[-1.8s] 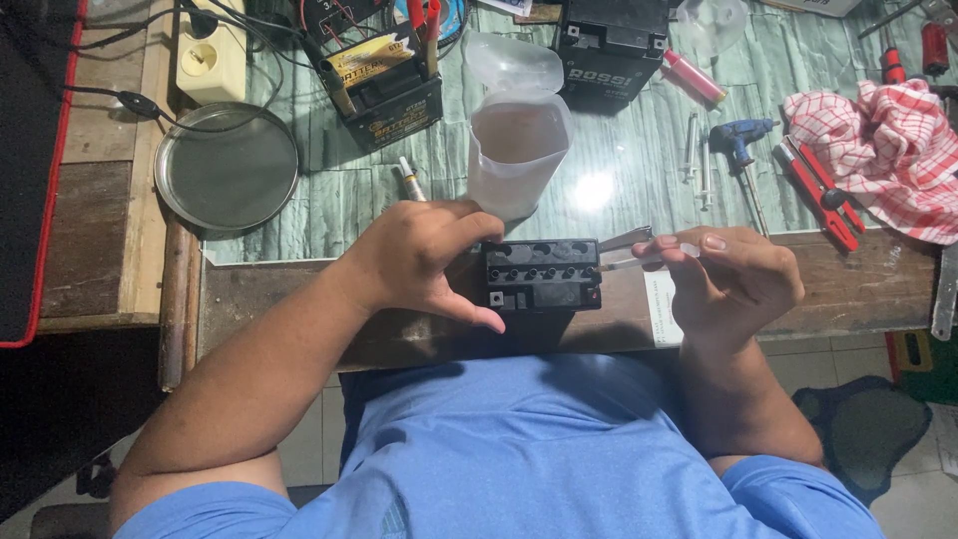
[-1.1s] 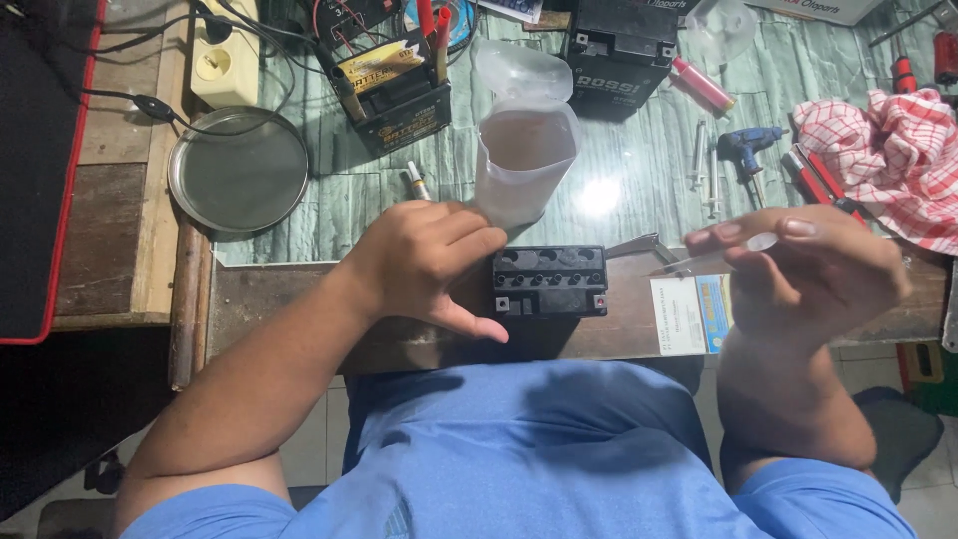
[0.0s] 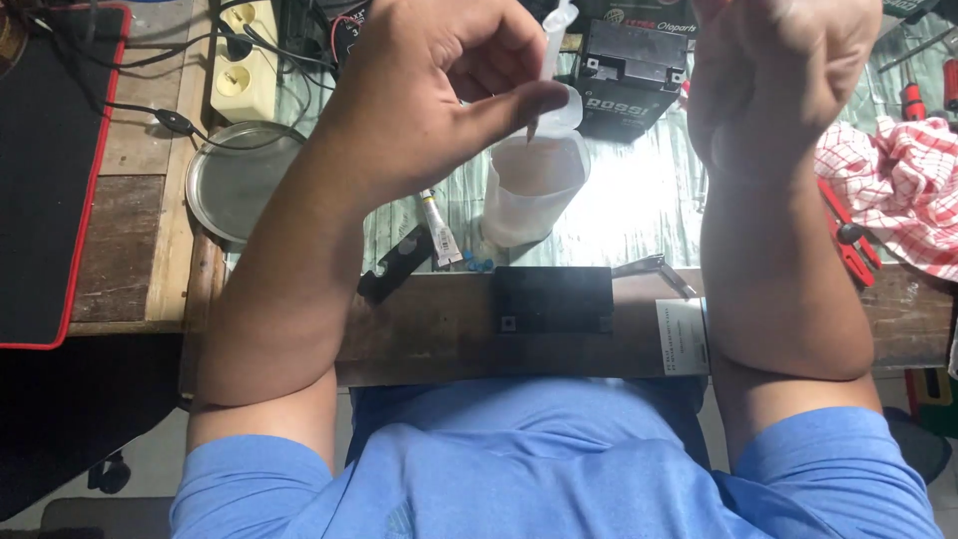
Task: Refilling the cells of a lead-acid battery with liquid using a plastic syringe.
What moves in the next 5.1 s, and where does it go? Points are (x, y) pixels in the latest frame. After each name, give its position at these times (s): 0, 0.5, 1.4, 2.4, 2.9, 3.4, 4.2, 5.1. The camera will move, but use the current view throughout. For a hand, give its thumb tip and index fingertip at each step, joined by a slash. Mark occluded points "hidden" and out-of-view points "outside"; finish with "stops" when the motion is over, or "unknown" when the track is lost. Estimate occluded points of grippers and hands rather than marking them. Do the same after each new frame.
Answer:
clear plastic syringe: (548, 63) (546, 68) (508, 146) (532, 28) (580, 71) (570, 95) stops
left hand: (574, 105)/(543, 88) (564, 91)/(543, 81) (492, 318)/(541, 180) (527, 41)/(579, 10) (585, 96)/(589, 92) (576, 118)/(581, 97) (582, 121)/(572, 120) (580, 112)/(566, 113)
right hand: outside/(759, 89) (711, 39)/(730, 110) (537, 429)/(573, 323) (620, 199)/(662, 210) (583, 69)/(621, 30) (576, 59)/(590, 53) (611, 29)/(606, 58) (587, 37)/(611, 32)

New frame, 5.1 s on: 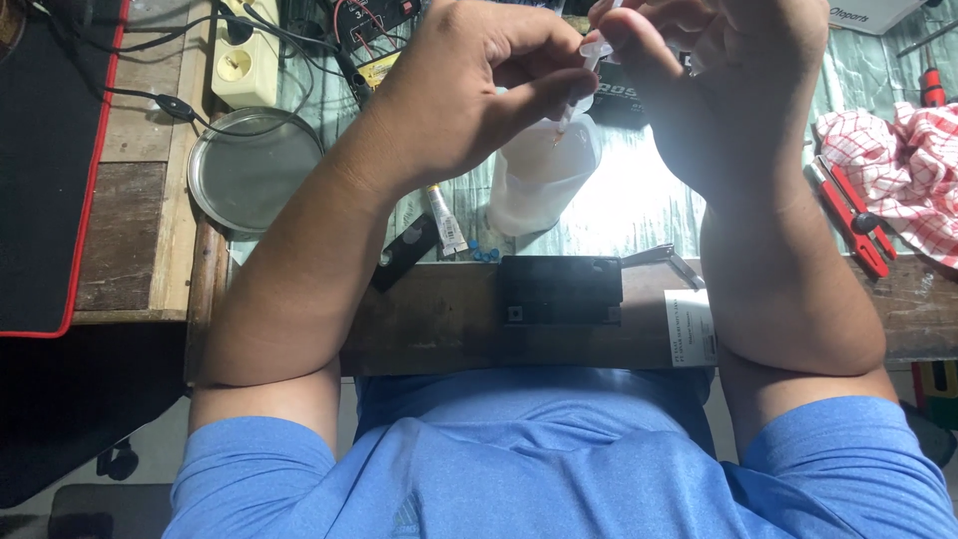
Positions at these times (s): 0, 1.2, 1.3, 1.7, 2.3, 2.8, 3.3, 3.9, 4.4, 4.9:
clear plastic syringe: (582, 78) (578, 73) (576, 67) (579, 64) (703, 57) (747, 210) (701, 260) (691, 271) stops
left hand: (599, 87)/(582, 91) (588, 57)/(584, 45) (581, 54)/(585, 34) (586, 47)/(593, 36) (556, 98)/(512, 93) (575, 243)/(523, 232) (551, 354)/(568, 266) (553, 333)/(573, 254) stops
right hand: (606, 9)/(631, 4) (582, 64)/(633, 17) (587, 81)/outside (576, 90)/(637, 2) (664, 81)/outside (704, 203)/(890, 157) (678, 258)/(813, 230) (690, 256)/(705, 267) (700, 243)/(668, 283) (675, 268)/(766, 271)

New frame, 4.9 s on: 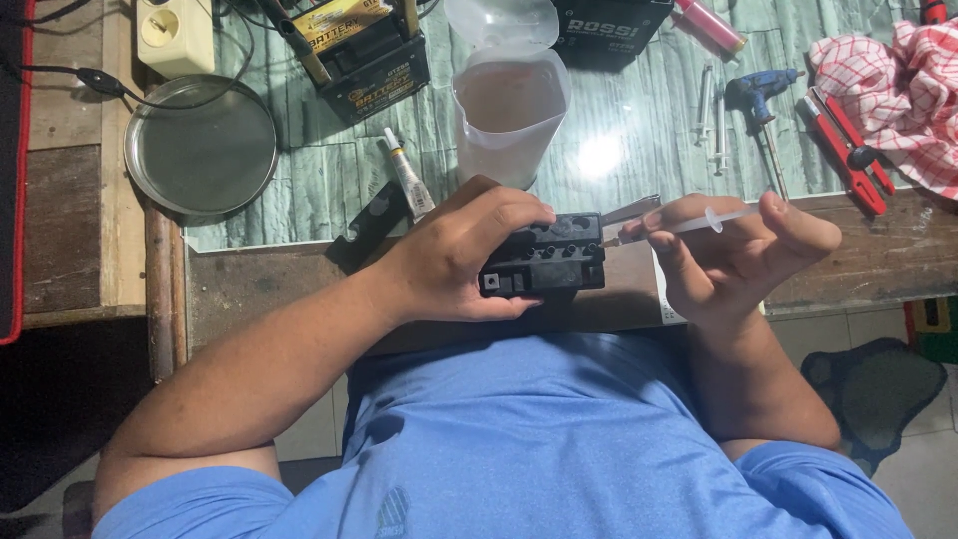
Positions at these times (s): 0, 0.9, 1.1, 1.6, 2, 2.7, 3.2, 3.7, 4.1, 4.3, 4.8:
clear plastic syringe: (677, 228) (673, 231) (711, 218) (847, 30) outside outside (527, 1) (529, 8) (536, 12) (535, 9) (523, 7)
left hand: (537, 300)/(550, 218) (540, 304)/(548, 216) (540, 339)/(543, 211) (422, 133)/(403, 84) outside (554, 12)/outside (547, 23)/outside (515, 30)/(520, 3) (529, 44)/(530, 19) (522, 37)/outside (480, 4)/outside
right hand: (658, 224)/(756, 220) (662, 233)/(737, 227) (692, 222)/(787, 204) (867, 5)/outside unknown

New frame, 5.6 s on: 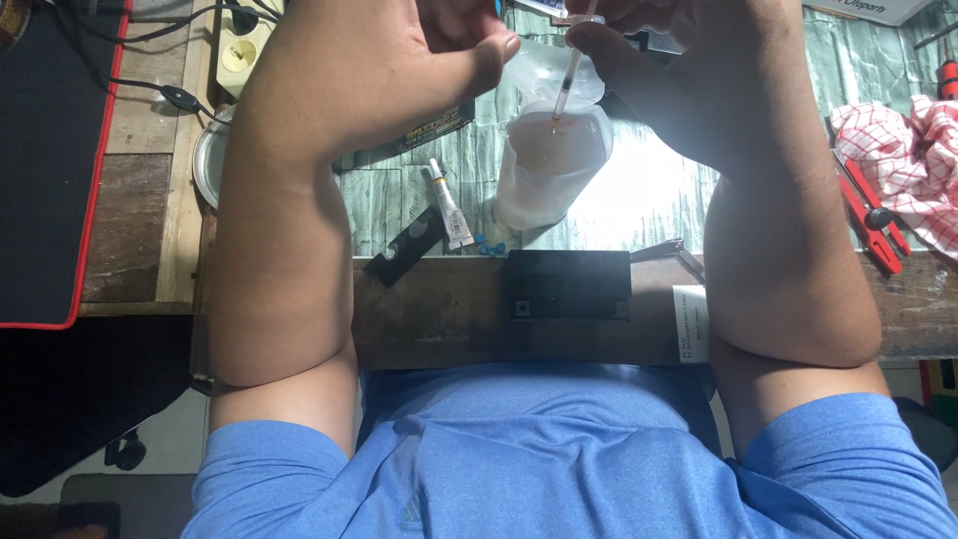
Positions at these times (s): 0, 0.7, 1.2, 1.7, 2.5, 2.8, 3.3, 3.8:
clear plastic syringe: (572, 66) (595, 66) (612, 66) (755, 171) (715, 268) (704, 273) stops
left hand: (505, 44)/(490, 50) (554, 351)/(559, 365) (573, 328)/(558, 292) (543, 322)/(511, 271) (533, 330)/(521, 242) stops

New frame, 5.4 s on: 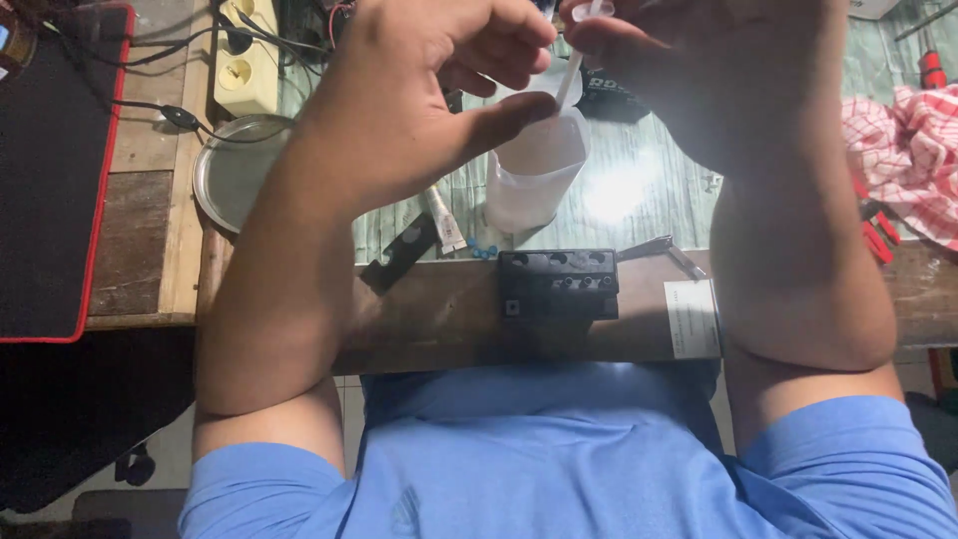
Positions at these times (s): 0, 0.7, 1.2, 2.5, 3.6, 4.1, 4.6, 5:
clear plastic syringe: (575, 63) (558, 67) (560, 72) (560, 78) (554, 88) stops
left hand: (565, 109)/(551, 51) (552, 87)/(552, 96) (553, 103)/(554, 105) (565, 92)/(549, 108) (554, 88)/(553, 96) (560, 82)/(545, 104) (558, 80)/(543, 93) (550, 78)/(550, 75)
right hand: (576, 30)/outside (563, 32)/(591, 34) (579, 16)/(595, 26) (585, 6)/outside (561, 60)/(608, 38) (561, 58)/(610, 37) (567, 57)/(609, 33) (561, 61)/(592, 27)

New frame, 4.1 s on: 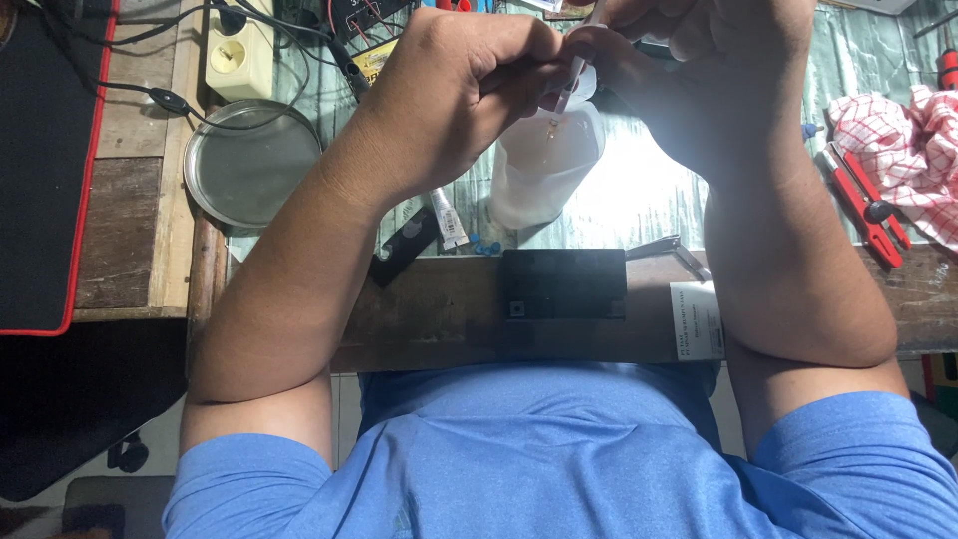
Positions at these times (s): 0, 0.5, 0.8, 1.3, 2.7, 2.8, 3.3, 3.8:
clear plastic syringe: (572, 81) (572, 80) (572, 76) (676, 62) (697, 272) stops
left hand: (578, 74)/(561, 97) (575, 71)/(559, 85) (568, 70)/(567, 66) (516, 188)/(435, 206) (527, 340)/(481, 296) (527, 340)/(481, 297) stops
right hand: (577, 47)/(631, 25) (583, 46)/(630, 21) (577, 51)/(613, 14) (790, 18)/(756, 27) (726, 264)/(824, 259) (727, 263)/(824, 259) (724, 273)/(805, 264) (716, 257)/(766, 274)

